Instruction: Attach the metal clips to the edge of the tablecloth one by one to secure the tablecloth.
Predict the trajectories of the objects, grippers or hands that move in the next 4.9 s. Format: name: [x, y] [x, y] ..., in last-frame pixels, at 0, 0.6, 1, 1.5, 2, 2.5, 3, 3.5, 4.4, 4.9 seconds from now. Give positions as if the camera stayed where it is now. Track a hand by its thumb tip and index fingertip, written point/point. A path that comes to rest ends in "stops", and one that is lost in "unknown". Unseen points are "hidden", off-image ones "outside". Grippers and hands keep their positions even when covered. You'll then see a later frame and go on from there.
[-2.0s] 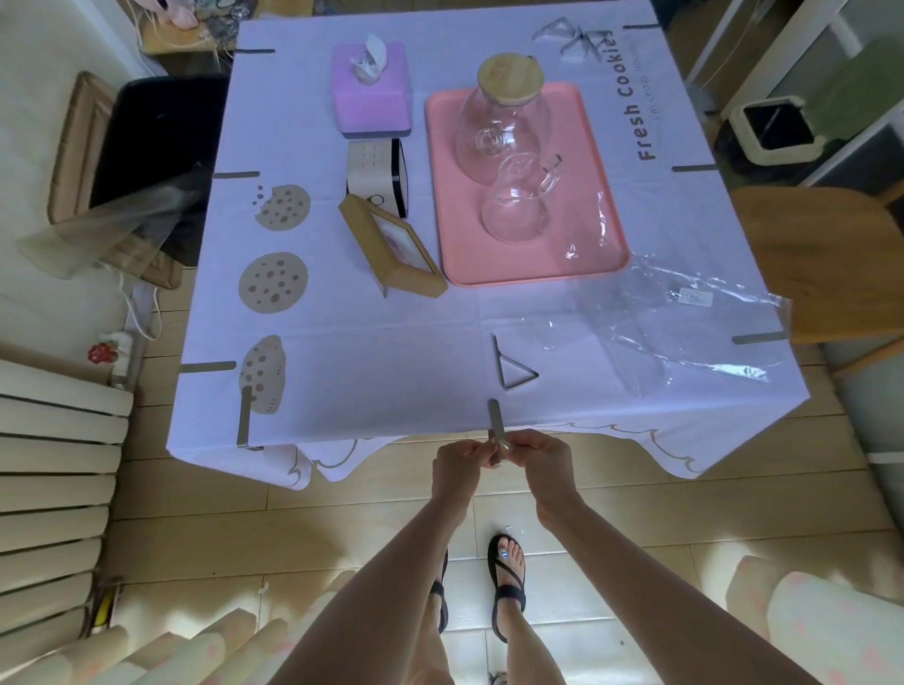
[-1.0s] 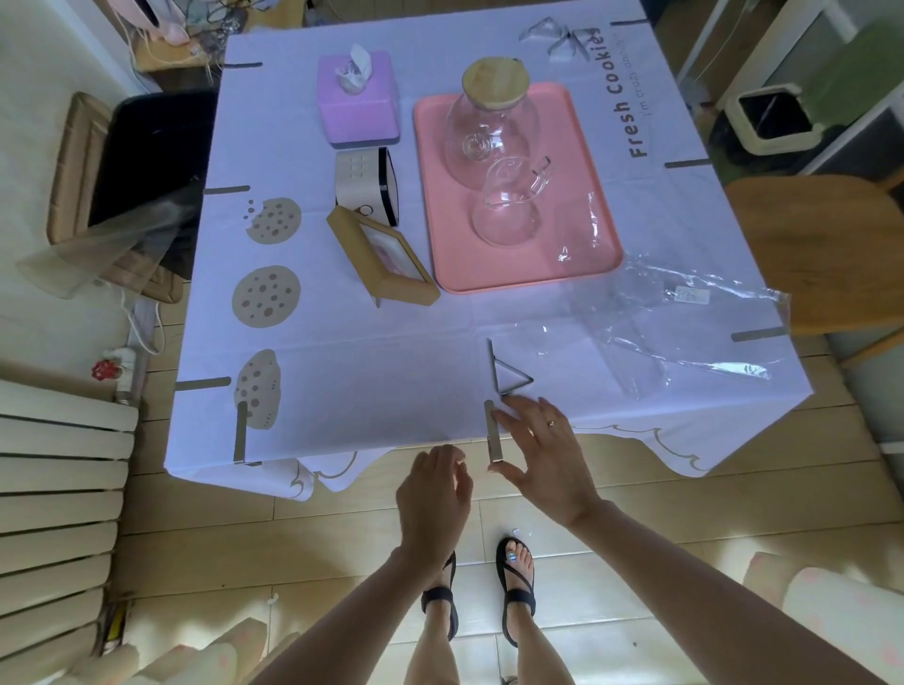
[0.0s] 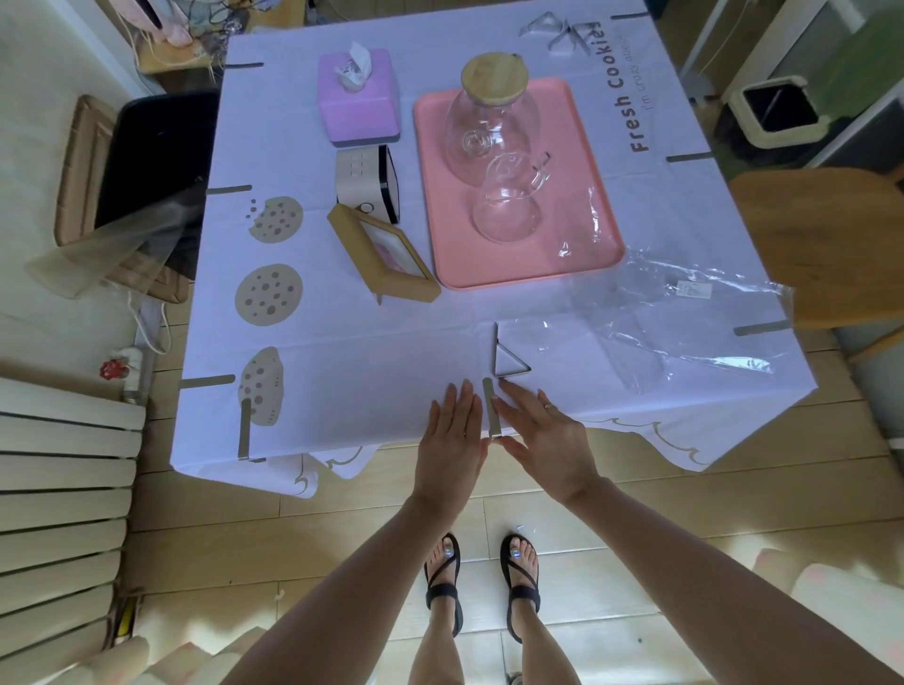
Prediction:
metal tablecloth clip: [507, 357] [507, 357] [509, 353] [519, 380] [677, 410] [709, 389] [784, 396] [799, 399] [764, 396] [775, 397]
left hand: [479, 455]/[469, 406] [478, 430]/[473, 405] [475, 424]/[477, 402] [512, 380]/[516, 395] [650, 423]/[659, 425] [699, 406]/[685, 405] [760, 428]/[763, 431] [773, 431]/[769, 428] [737, 421]/[727, 422] [756, 432]/[706, 368]
right hand: [499, 439]/[499, 399] [501, 432]/[497, 402] [520, 393]/[515, 363] [538, 404]/[533, 406] [653, 429]/[668, 421] [698, 401]/[689, 393] [740, 429]/[740, 431] [747, 427]/[749, 431] [721, 419]/[731, 429] [722, 412]/[744, 430]

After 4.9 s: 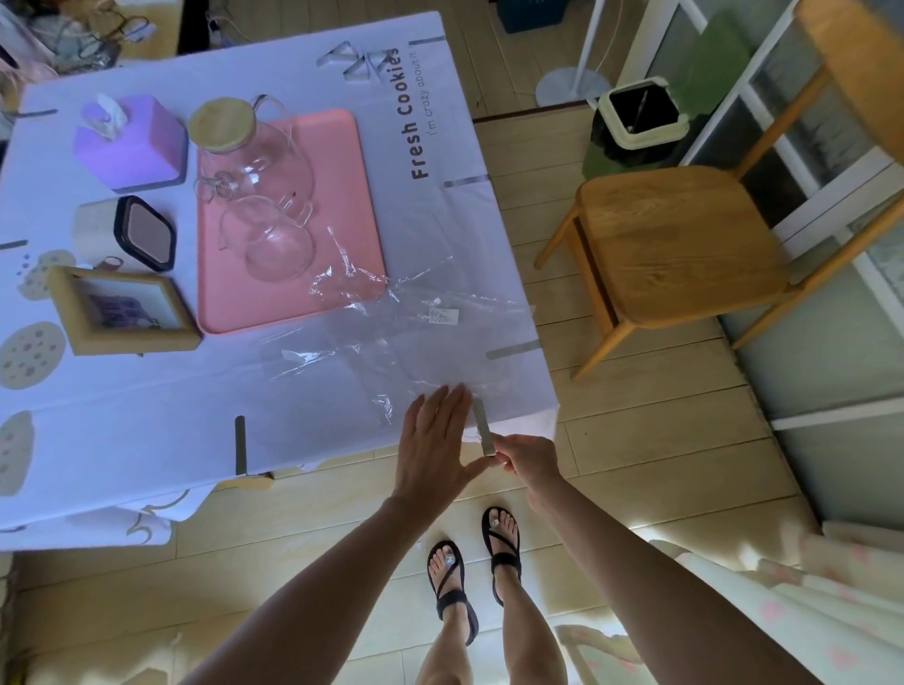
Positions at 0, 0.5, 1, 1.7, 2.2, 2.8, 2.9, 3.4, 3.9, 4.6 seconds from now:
metal tablecloth clip: [483, 427] [480, 423] [482, 421] [479, 411] [479, 398] stops
left hand: [498, 456]/[460, 395] [487, 447]/[463, 405] [491, 447]/[461, 397] [480, 446]/[465, 399] [489, 443]/[470, 393] [468, 447]/[468, 400] [467, 450]/[474, 405] [462, 460]/[474, 405] [460, 464]/[472, 406] [461, 474]/[472, 410]
right hand: [482, 437]/[494, 455] [487, 430]/[485, 443] [497, 441]/[514, 395] [490, 439]/[495, 390] [495, 434]/[495, 390] [492, 434]/[500, 395] [487, 432]/[502, 394] [488, 430]/[498, 401] [490, 424]/[500, 416] [479, 415]/[499, 417]

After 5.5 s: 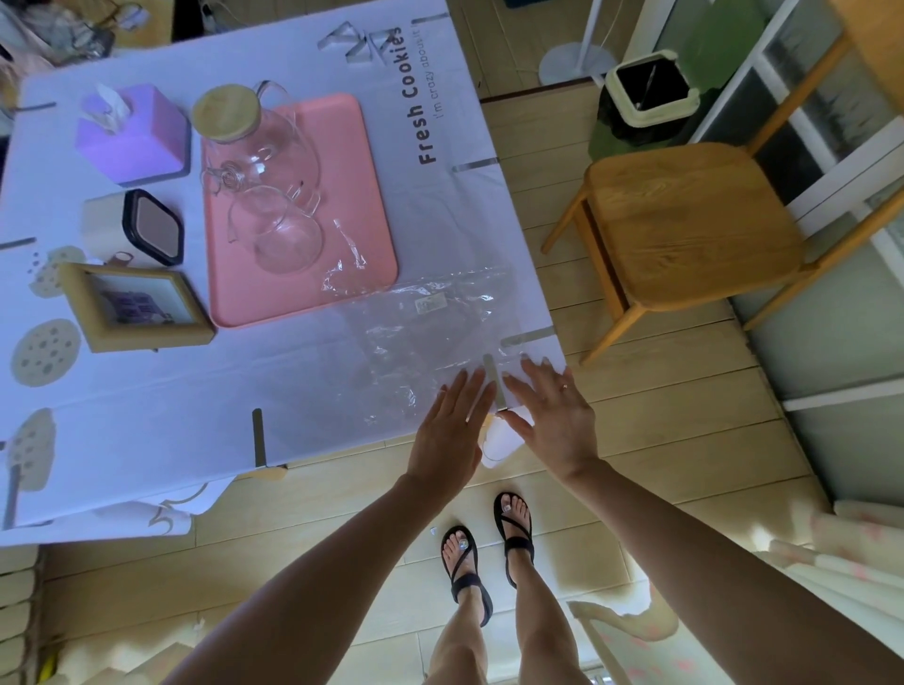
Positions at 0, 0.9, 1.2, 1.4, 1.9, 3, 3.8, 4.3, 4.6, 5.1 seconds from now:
metal tablecloth clip: [380, 42] [380, 42] [380, 42] [380, 42] [380, 42] [380, 42] [380, 42] [380, 42] [380, 42] [366, 21]
left hand: [466, 445]/[487, 392] [494, 459]/[487, 392] [486, 462]/[485, 396] [485, 455]/[484, 393] [481, 423]/[491, 386] [488, 202]/[484, 186] [411, 79]/[411, 79] [401, 54]/[384, 63] [383, 53]/[371, 64] [382, 47]/[379, 39]
right hand: [503, 407]/[514, 376] [506, 418]/[517, 385] [508, 420]/[516, 388] [509, 422]/[516, 390] [522, 415]/[518, 394] [560, 154]/[545, 166] [442, 30]/[433, 48] outside/[399, 14] [376, 10]/[377, 22] [370, 8]/[371, 1]

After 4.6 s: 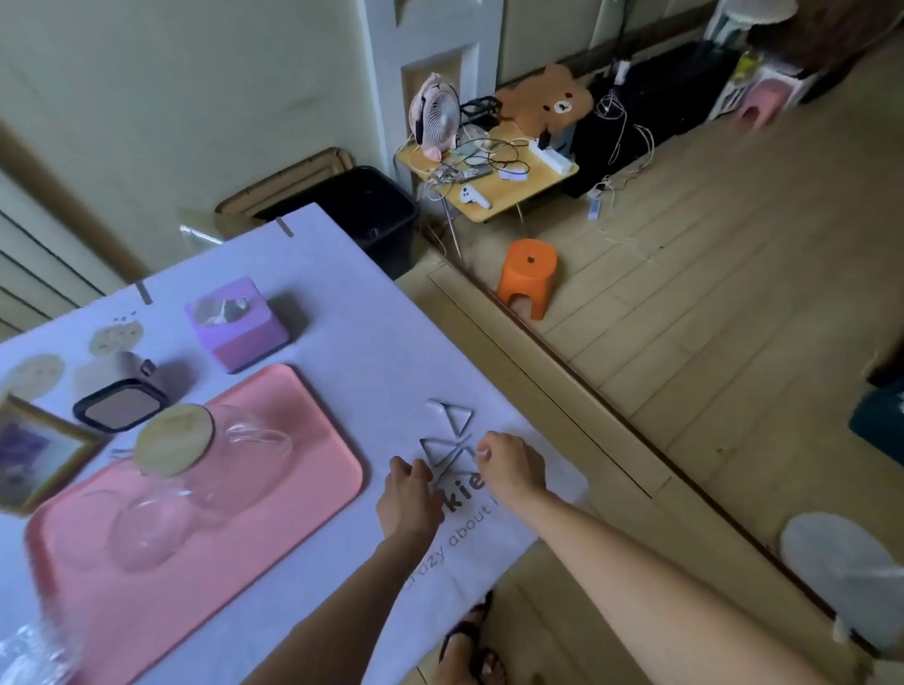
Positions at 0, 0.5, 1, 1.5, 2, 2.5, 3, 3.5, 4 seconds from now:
metal tablecloth clip: [462, 463] [469, 441] [489, 332] [463, 328] [449, 339] [467, 354] [531, 417] [545, 437] [547, 433]
left hand: [437, 486]/[425, 474] [451, 475]/[450, 472] [485, 349]/[486, 345] [451, 344]/[444, 329] [437, 341]/[433, 335] [452, 354]/[454, 352] [517, 424]/[520, 429] [526, 450]/[531, 448] [536, 429]/[533, 449]
right hand: [482, 448]/[483, 448] [491, 433]/[493, 434] [507, 329]/[496, 321] [483, 322]/[479, 318] [463, 328]/[456, 330] [465, 348]/[473, 346] [532, 416]/[537, 413] [553, 435]/[553, 433] [555, 432]/[556, 429]

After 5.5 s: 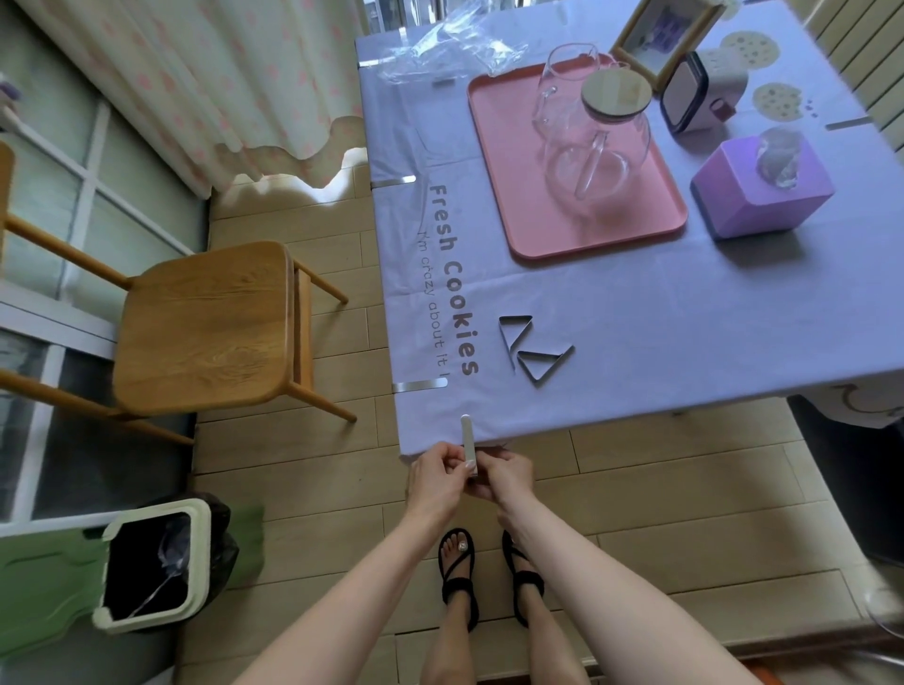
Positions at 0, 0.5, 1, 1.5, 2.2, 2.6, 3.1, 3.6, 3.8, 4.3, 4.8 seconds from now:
metal tablecloth clip: [469, 443] [472, 445] [471, 443] [470, 442] [467, 416] [468, 415] [467, 411] stops
metal tablecloth clip: [542, 364] [542, 364] [542, 364] [542, 364] [542, 364] [542, 364] [541, 362] [557, 367] [583, 358] [738, 346] outside
left hand: [473, 464]/[471, 461] [484, 490]/[450, 420] [474, 497]/[450, 423] [467, 490]/[453, 426] [476, 437]/[455, 429] [475, 450]/[455, 428] [479, 437]/[480, 409] [528, 385]/[545, 355] [564, 363]/[567, 357] [713, 364]/[696, 362] [884, 365]/[890, 363]
right hand: [467, 464]/[464, 458] [481, 461]/[471, 454] [481, 483]/[483, 412] [479, 479]/[480, 412] [479, 443]/[479, 416] [478, 435]/[480, 415] [542, 399]/[536, 374] [566, 384]/[563, 381] [583, 381]/[590, 373] [725, 352]/[716, 337] [903, 329]/outside

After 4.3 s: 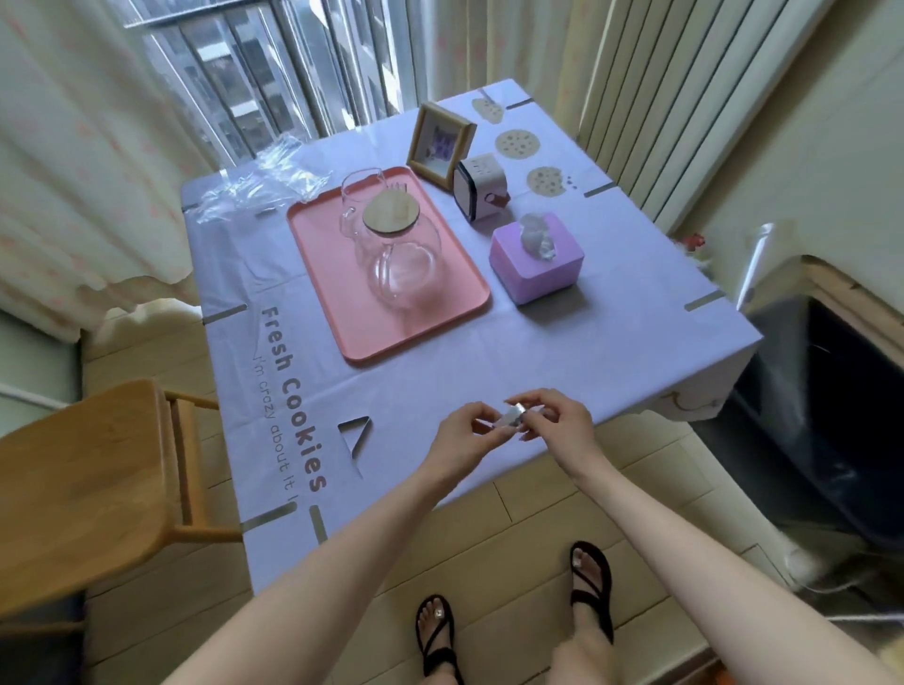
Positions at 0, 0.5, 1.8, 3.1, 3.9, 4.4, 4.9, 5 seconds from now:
metal tablecloth clip: [514, 415] [647, 369] [733, 343] [714, 357] [716, 362] [709, 364] [697, 350] [695, 346]
left hand: [514, 428]/[503, 429] [652, 389]/[653, 387] [747, 358]/[752, 351] [728, 364]/[730, 366] [740, 390]/[679, 340] [734, 408]/[677, 359] [725, 399]/[678, 362] [725, 397]/[680, 363]
right hand: [523, 414]/[509, 404] [652, 358]/[659, 374] [739, 356]/[736, 372] [722, 376]/[726, 379] [758, 375]/[745, 340] [730, 391]/[712, 329] [717, 384]/[708, 338] [717, 379]/[708, 338]

